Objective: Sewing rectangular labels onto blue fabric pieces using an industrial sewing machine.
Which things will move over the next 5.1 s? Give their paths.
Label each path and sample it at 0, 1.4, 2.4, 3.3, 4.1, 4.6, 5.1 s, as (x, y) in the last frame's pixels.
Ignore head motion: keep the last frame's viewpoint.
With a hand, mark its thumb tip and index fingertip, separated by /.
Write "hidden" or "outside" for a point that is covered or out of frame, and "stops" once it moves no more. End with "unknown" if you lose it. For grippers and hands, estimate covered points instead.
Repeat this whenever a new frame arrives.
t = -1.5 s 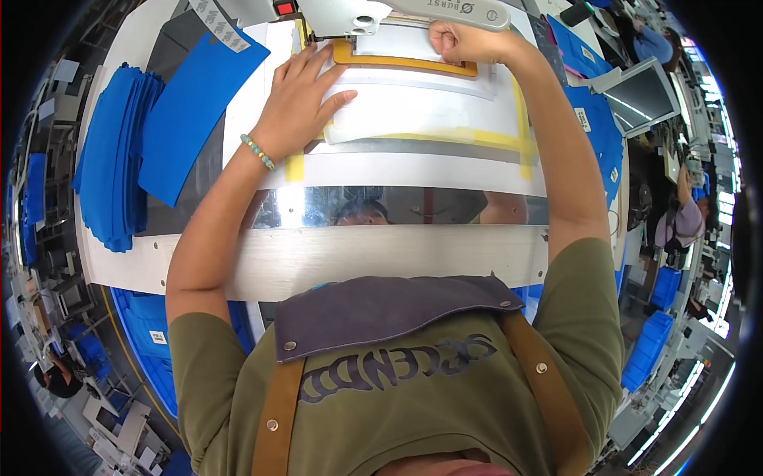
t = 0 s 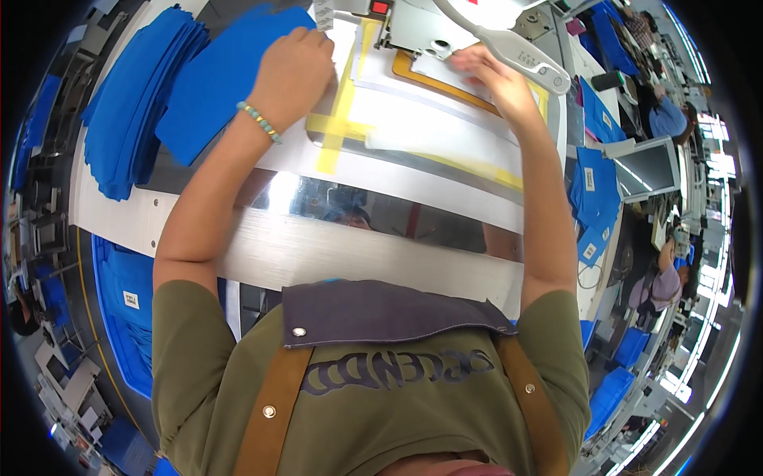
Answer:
blue fabric panel: (229, 83) (264, 73) (454, 86) (457, 86) (439, 97) stops
small blue fabric piece with white label: (590, 178) (590, 178) (590, 178) (590, 178) (590, 178) (599, 160) (459, 71)
thin white strip: (441, 71) (458, 73) hidden hidden hidden hidden hidden
left hand: (330, 68)/(328, 50) (193, 150)/(200, 128) (338, 95)/(356, 77) (354, 110)/(365, 78) (334, 92)/(343, 64) unknown
right hand: (471, 62)/(456, 62) (362, 97)/(360, 96) (526, 157)/(527, 145) (505, 160)/(512, 136) (585, 164)/(591, 154) (598, 157)/(599, 157) (469, 57)/(461, 44)

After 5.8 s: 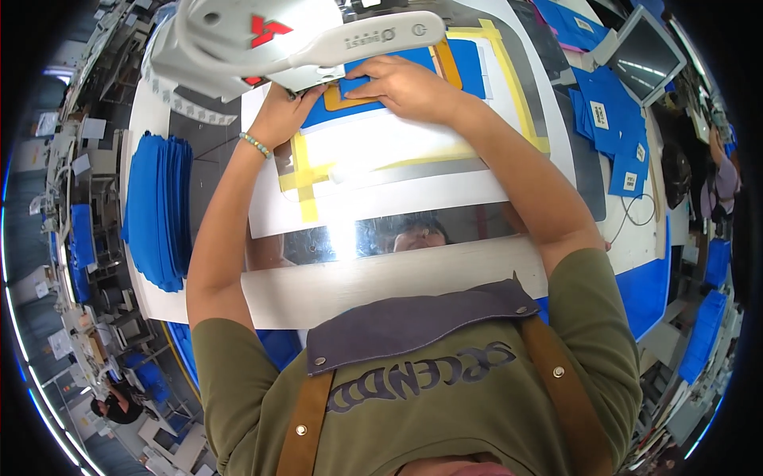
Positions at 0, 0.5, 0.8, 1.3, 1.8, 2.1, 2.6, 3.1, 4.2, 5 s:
small blue fabric piece with white label: (381, 67) (386, 66) (385, 65) (388, 60) (384, 56) (388, 67) (388, 105) (395, 109) (383, 107) (319, 126)
left hand: (320, 89)/(322, 82) (315, 87)/(315, 79) (302, 89)/(297, 74) (304, 86)/(304, 73) (302, 87)/(301, 71) (306, 83)/(305, 70) (295, 109)/(302, 94) (342, 135)/(358, 115) (403, 129)/(410, 102) (366, 137)/(363, 112)
right hand: (375, 90)/(349, 94) (371, 92)/(344, 95) (371, 92)/(351, 92) (372, 89)/(352, 86) (371, 88)/(354, 84) (366, 79)/(347, 73) (372, 106)/(354, 100) (453, 102)/(438, 85) (437, 108)/(420, 87) (383, 116)/(371, 96)

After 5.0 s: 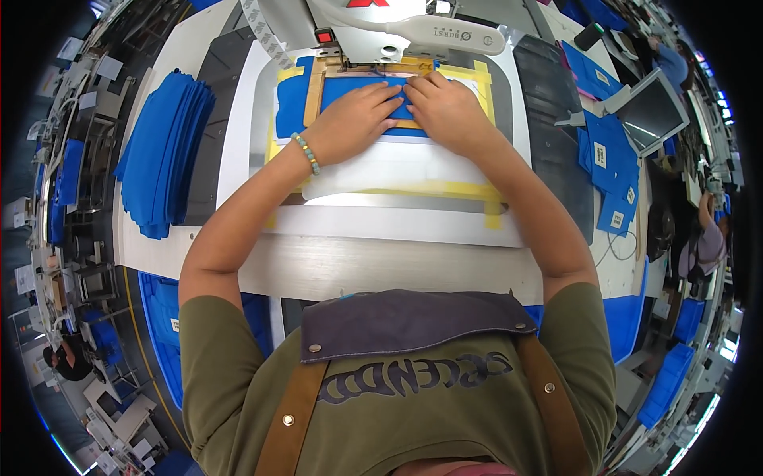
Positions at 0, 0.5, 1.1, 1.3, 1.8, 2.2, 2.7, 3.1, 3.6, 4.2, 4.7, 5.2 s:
blue fabric panel: (399, 132) (399, 132) (399, 132) (399, 132) (399, 132) (399, 132) (399, 132) (399, 132) (399, 132) (405, 97) (243, 154) (185, 316)
small blue fabric piece with white label: (370, 95) (343, 99) (337, 97) (338, 97) (335, 89) (327, 72) (349, 71) (342, 80) (342, 80) (342, 80) (269, 131) (180, 323)
thin white strip: hidden hidden hidden hidden hidden hidden hidden hidden hidden (405, 129) (411, 111) (415, 102)
left hand: (394, 124)/(397, 102) (366, 123)/(371, 101) (358, 137)/(373, 115) (357, 136)/(374, 114) (359, 119)/(372, 103) (361, 96)/(375, 83) (348, 80)/(359, 69) (276, 72)/(273, 62) (273, 69)/(277, 68) (354, 72)/(350, 57) (217, 120)/(206, 137) (137, 315)/(138, 318)
right hand: (413, 111)/(408, 90) (406, 110)/(400, 94) (399, 139)/(386, 123) (398, 140)/(386, 123) (425, 111)/(418, 94) (420, 247)/(415, 244) (421, 312)/(418, 305) (443, 186)/(442, 181) (484, 131)/(475, 123) (420, 121)/(426, 113) (434, 103)/(432, 103) (445, 106)/(442, 101)

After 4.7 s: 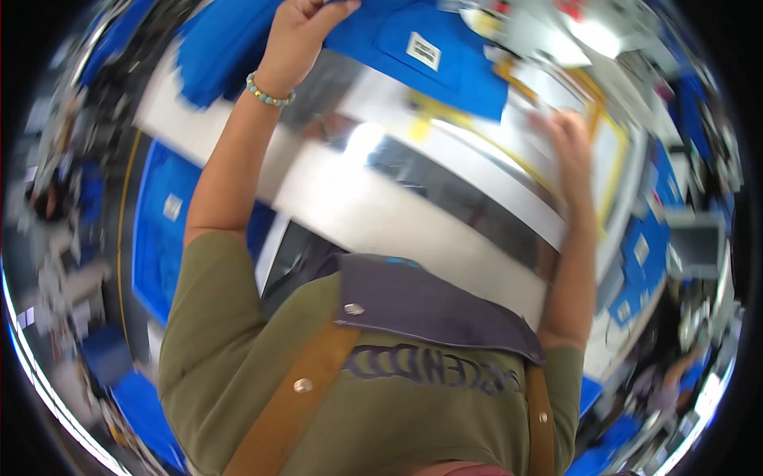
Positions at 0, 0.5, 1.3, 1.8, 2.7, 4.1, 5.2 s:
blue fabric panel: (399, 54) (181, 197) (177, 189) stops
small blue fabric piece with white label: (423, 51) (173, 203) stops
blue fabric panel: hidden hidden hidden hidden hidden (250, 17) outside
thin white strip: (525, 119) (528, 113) (538, 83) (536, 80) (550, 90) (544, 85) (555, 95)
left hand: (338, 13)/(318, 23) (134, 176)/(133, 181) (430, 75)/(449, 58) (499, 117)/(505, 83) (494, 105)/(499, 77) (503, 113)/(503, 86) outside
right hand: (550, 125)/(546, 123) (556, 134)/(556, 129) (550, 100)/(544, 95) (534, 91)/(531, 88) (582, 130)/(574, 128) (556, 97)/(564, 113) outside

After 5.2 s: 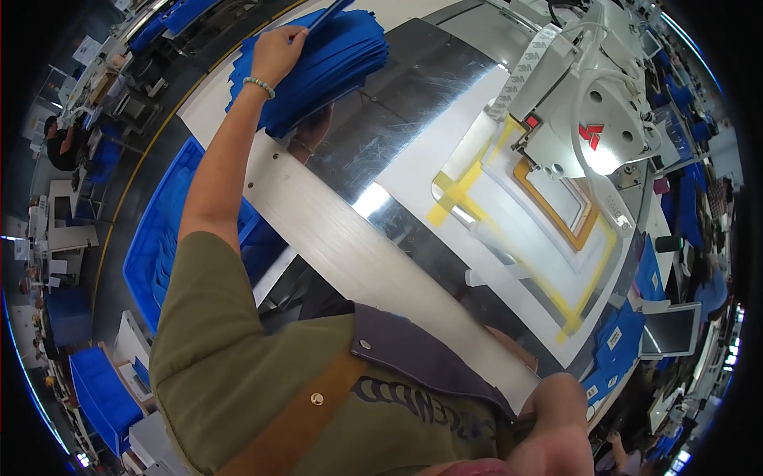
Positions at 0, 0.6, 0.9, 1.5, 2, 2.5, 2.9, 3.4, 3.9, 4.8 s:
blue fabric panel: (312, 30) (434, 149) (433, 146) (459, 137) (552, 198) (559, 205) (559, 206) (560, 209) (562, 214) (535, 205)
small blue fabric piece with white label: (615, 338) (615, 338) (615, 338) (615, 338) (615, 338) (615, 338) (615, 338) (615, 338) (615, 338) (631, 294)
left hand: (307, 32)/(307, 32) (406, 175)/(423, 167) (366, 156)/(374, 149) (362, 137)/(379, 129) (477, 164)/(497, 165) (472, 175)/(495, 168) (472, 186)/(492, 164) (471, 186)/(488, 167) (468, 178)/(486, 162) (475, 160)/(496, 150)
right hand: outside (478, 221)/(481, 201) (467, 207)/(468, 199) (507, 201)/(507, 200) (576, 265)/(576, 261) (575, 283)/(580, 274) (559, 280)/(574, 263) (559, 282)/(574, 267) (558, 280)/(573, 263) (635, 293)/(636, 294)

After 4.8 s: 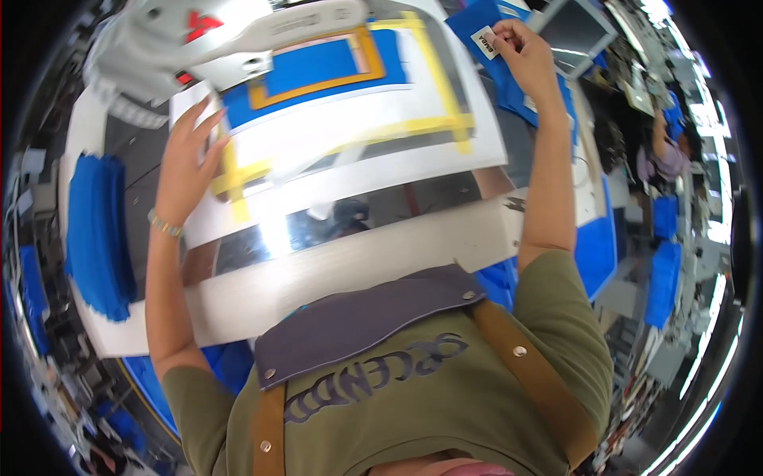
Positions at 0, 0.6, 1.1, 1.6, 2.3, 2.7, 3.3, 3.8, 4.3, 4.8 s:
small blue fabric piece with white label: (485, 42) (304, 68) (309, 68) (309, 64) (307, 63) (305, 59) (305, 58) (303, 88) (317, 98) (319, 98)
left hand: (221, 139)/(224, 110) (258, 95)/(262, 82) (255, 84)/(259, 82) (241, 87)/(240, 75) (240, 86)/(239, 73) (234, 89)/(234, 75) (237, 85)/(236, 72) (227, 96)/(228, 85) (244, 125)/(250, 111) (315, 132)/(329, 111)
right hand: (489, 38)/(493, 38) (306, 67)/(300, 60) (301, 92)/(278, 91) (295, 92)/(274, 93) (297, 94)/(278, 93) (297, 86)/(276, 88) (296, 82)/(278, 84) (296, 88)/(276, 86) (355, 92)/(340, 82) (371, 98)/(354, 82)

